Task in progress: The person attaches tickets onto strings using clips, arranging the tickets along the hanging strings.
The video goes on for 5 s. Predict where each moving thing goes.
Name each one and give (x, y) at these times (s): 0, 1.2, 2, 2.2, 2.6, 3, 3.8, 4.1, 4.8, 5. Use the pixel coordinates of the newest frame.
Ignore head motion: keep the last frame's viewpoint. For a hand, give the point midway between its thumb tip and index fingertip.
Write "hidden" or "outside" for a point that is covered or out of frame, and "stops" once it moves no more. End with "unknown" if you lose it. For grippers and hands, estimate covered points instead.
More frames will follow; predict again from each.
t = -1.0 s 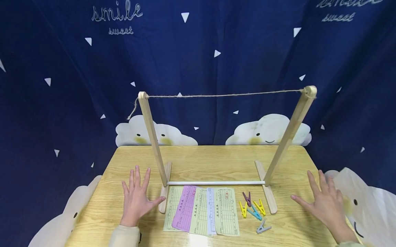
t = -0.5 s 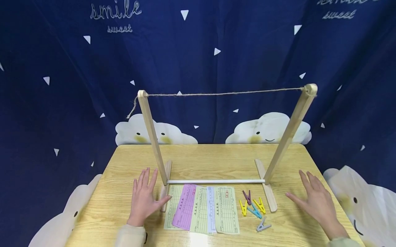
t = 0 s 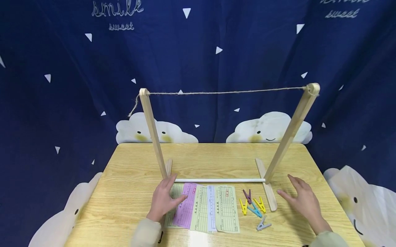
yellow clothespin: (260, 205) (260, 205) (260, 205) (260, 205) (260, 205) (260, 205) (264, 198) (265, 195) (265, 191) (263, 187)
left hand: (184, 185) (214, 190) (220, 193) (220, 192) (221, 193) (221, 194) (218, 191) (218, 189) stops
right hand: (285, 183) (265, 193) (261, 199) (260, 199) (261, 199) (260, 199) (264, 196) (265, 193) (265, 189) (264, 187)

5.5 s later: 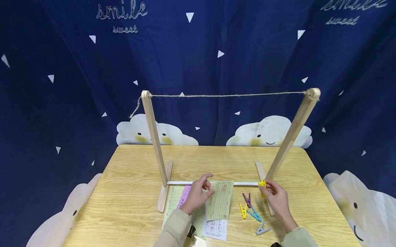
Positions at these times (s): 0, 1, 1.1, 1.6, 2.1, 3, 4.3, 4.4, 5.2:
pale green ticket with red stamp: (220, 200) (214, 185) (213, 183) (205, 172) (198, 169) (191, 156) (175, 137) (175, 136) (170, 130)
yellow clothespin: (263, 185) (264, 181) (264, 180) (259, 169) (256, 160) (254, 143) (228, 110) (227, 108) (205, 83)
left hand: (216, 183) (210, 173) (209, 172) (199, 166) (193, 159) (181, 145) (163, 122) (162, 121) (156, 113)
right hand: (263, 183) (264, 175) (263, 174) (261, 167) (256, 157) (256, 142) (230, 108) (228, 106) (206, 79)

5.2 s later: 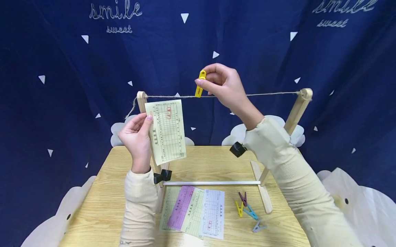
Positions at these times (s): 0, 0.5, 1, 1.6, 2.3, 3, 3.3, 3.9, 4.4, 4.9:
yellow clothespin: (200, 84) (185, 80) (173, 80) (164, 83) (160, 91) (159, 93) (160, 94) (161, 95) stops
left hand: (152, 114) (153, 112) (153, 111) (152, 111) (153, 111) (153, 110) (154, 110) (153, 118) (150, 126) (154, 132)
right hand: (201, 80) (185, 74) (173, 74) (164, 76) (160, 83) (157, 88) (158, 84) (159, 87) (160, 88) (166, 86)

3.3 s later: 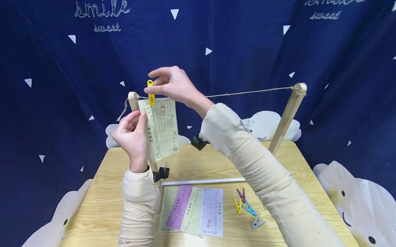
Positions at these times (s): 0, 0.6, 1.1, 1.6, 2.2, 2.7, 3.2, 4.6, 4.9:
left hand: (145, 111) (145, 118) (143, 127) (147, 133) (162, 141) (173, 147) (185, 154) (205, 182) (206, 185)
right hand: (149, 83) (150, 87) (151, 87) (157, 85) (182, 101) (204, 121) (223, 137) (245, 172) (247, 178)

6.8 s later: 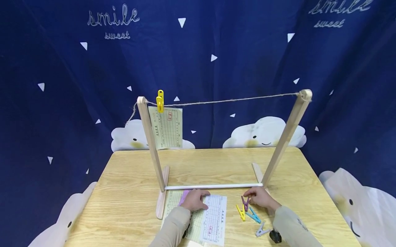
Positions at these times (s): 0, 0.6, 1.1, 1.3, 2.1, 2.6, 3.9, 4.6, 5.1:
bluish white ticket: (214, 219) (213, 221) (214, 218) (215, 218) (214, 214) (214, 206) (215, 183) (210, 173) (209, 169)
purple clothespin: (246, 204) (244, 202) (246, 199) (247, 198) (248, 193) (248, 188) (250, 169) (250, 159) (250, 153)
left hand: (211, 201) (209, 205) (206, 205) (205, 204) (204, 200) (203, 198) (204, 179) (199, 163) (197, 157)
right hand: (249, 198) (251, 203) (250, 200) (251, 200) (251, 189) (251, 186) (253, 167) (254, 157) (254, 151)

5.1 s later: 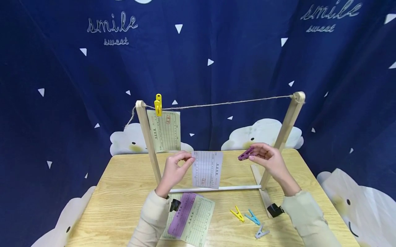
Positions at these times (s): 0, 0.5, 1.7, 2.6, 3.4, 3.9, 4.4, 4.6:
bluish white ticket: (207, 169) (206, 160) (198, 147) (193, 140) (192, 136) stops
purple clothespin: (247, 154) (247, 145) (241, 128) (227, 104) (209, 94) (199, 95) (195, 100) (195, 101)
left hand: (195, 159) (194, 151) (185, 138) (180, 130) (178, 125) stops
right hand: (251, 152) (252, 144) (246, 126) (232, 101) (212, 90) (202, 91) (197, 95) (197, 95)

